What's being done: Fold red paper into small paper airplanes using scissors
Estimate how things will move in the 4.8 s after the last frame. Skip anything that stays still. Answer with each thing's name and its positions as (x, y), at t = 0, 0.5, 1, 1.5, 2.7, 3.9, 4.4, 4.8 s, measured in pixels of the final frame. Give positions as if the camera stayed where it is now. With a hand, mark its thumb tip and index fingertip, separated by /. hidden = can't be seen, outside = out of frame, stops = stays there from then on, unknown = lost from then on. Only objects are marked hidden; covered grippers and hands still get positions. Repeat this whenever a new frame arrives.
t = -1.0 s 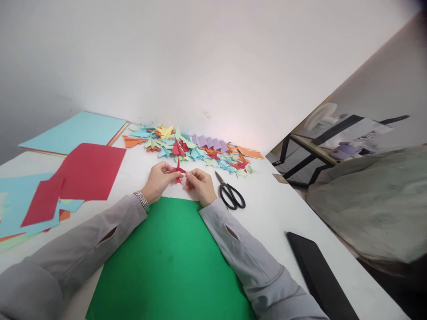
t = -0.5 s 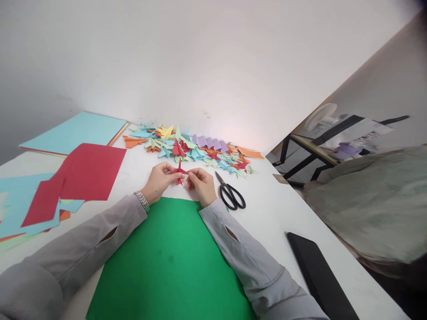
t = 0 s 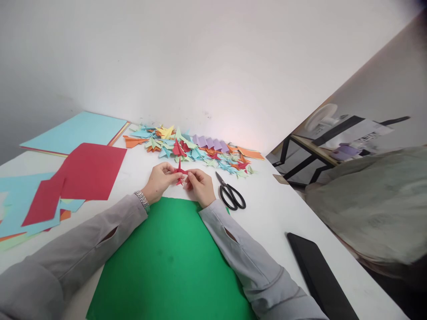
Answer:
left hand: (185, 174)/(173, 172) (184, 172)/(173, 172) (187, 176)/(178, 173) (185, 173)/(180, 172) (179, 170)/(178, 165) (185, 171)/(182, 173) stops
right hand: (187, 172)/(186, 174) (190, 168)/(187, 174) (185, 172)/(186, 175) (186, 172)/(186, 174) (178, 180)/(180, 174) (185, 175)/(183, 177) stops

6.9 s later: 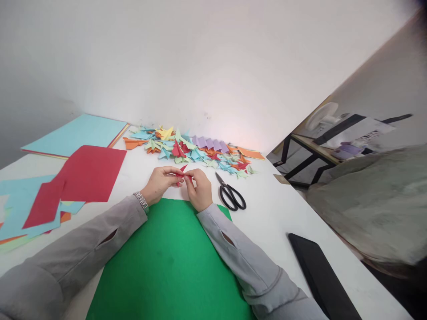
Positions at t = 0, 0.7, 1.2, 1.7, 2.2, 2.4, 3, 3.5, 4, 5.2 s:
right hand: (186, 176)/(183, 177) (184, 177)/(181, 178) (185, 176)/(183, 176) (189, 176)/(194, 167) (189, 177)/(188, 169) (193, 170)/(191, 172) (196, 166)/(193, 175) (195, 168)/(194, 173) (183, 177)/(187, 175) (190, 176)/(193, 173)

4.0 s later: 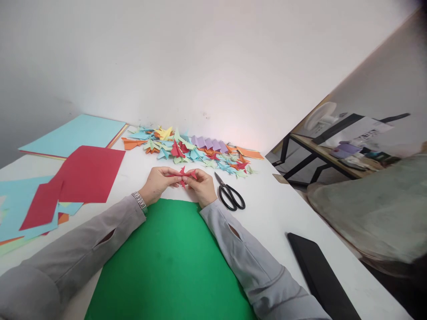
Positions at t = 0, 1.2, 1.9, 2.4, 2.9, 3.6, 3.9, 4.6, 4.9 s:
left hand: (186, 178)/(181, 175) (180, 175)/(181, 172) (177, 173)/(177, 167) (187, 177)/(175, 174) (186, 183)/(173, 175) (185, 182)/(186, 182) (184, 182)/(186, 183) (186, 183)/(185, 185) (181, 184)/(182, 187)

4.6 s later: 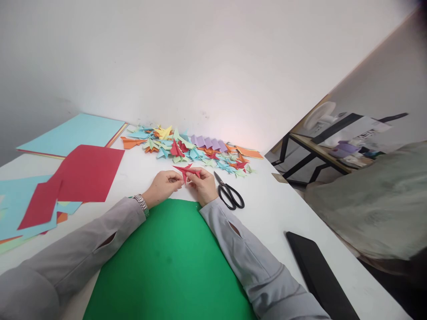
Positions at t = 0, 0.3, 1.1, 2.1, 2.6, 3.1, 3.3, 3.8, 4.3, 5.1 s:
small red paper airplane: (184, 172) (183, 172) (183, 171) (184, 171) (184, 171) (180, 175) (178, 176) (212, 167) (217, 164) (224, 158)
left hand: (185, 183)/(185, 184) (181, 183)/(181, 186) (184, 183)/(175, 180) (184, 182)/(173, 181) (180, 169)/(175, 172) (180, 167)/(176, 170) (178, 166)/(175, 170) (173, 160)/(172, 167) (173, 161)/(173, 167) (193, 170)/(191, 178)
right hand: (185, 173)/(188, 170) (184, 173)/(186, 170) (185, 173)/(187, 170) (185, 172)/(188, 170) (184, 173)/(187, 171) (182, 174)/(184, 174) (181, 176)/(183, 176) (217, 167)/(215, 169) unknown

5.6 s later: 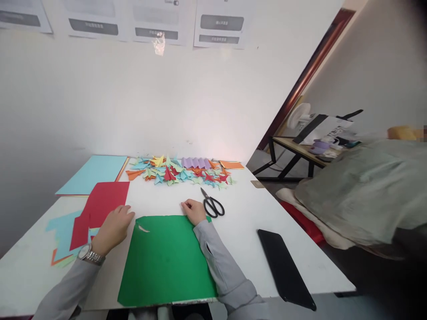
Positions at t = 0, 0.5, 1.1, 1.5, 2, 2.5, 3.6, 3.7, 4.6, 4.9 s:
large red paper sheet: (107, 203) (103, 204) (161, 208) (170, 211) (175, 207) (175, 208) (176, 210) stops
left hand: (124, 220)/(135, 217) (114, 217)/(124, 210) (169, 225)/(178, 219) (151, 227)/(160, 217) (161, 205)/(156, 211) (162, 207)/(157, 196) (161, 211)/(163, 206) unknown
right hand: (182, 202)/(182, 208) (182, 203)/(182, 208) (175, 215)/(169, 206) (181, 217)/(174, 216) (187, 201)/(189, 196) (190, 200)/(189, 200) stops

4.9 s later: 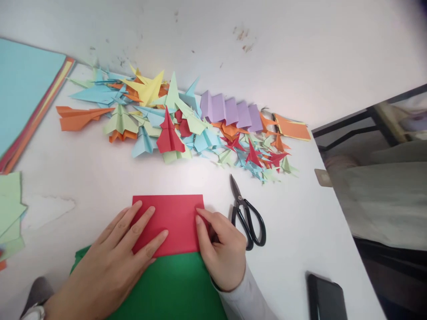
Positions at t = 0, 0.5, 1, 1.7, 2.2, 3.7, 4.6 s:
left hand: (144, 250)/(166, 234) (145, 251)/(167, 234) (149, 252)/(167, 233) (151, 255)/(165, 233) (150, 252)/(163, 232) (155, 257)/(161, 224) (168, 229)/(172, 219)
right hand: (202, 219)/(195, 210) (203, 219)/(195, 210) (201, 220)/(195, 212) (194, 224)/(193, 216) (193, 223)/(193, 215) (192, 225)/(192, 212) (180, 228)/(190, 216)

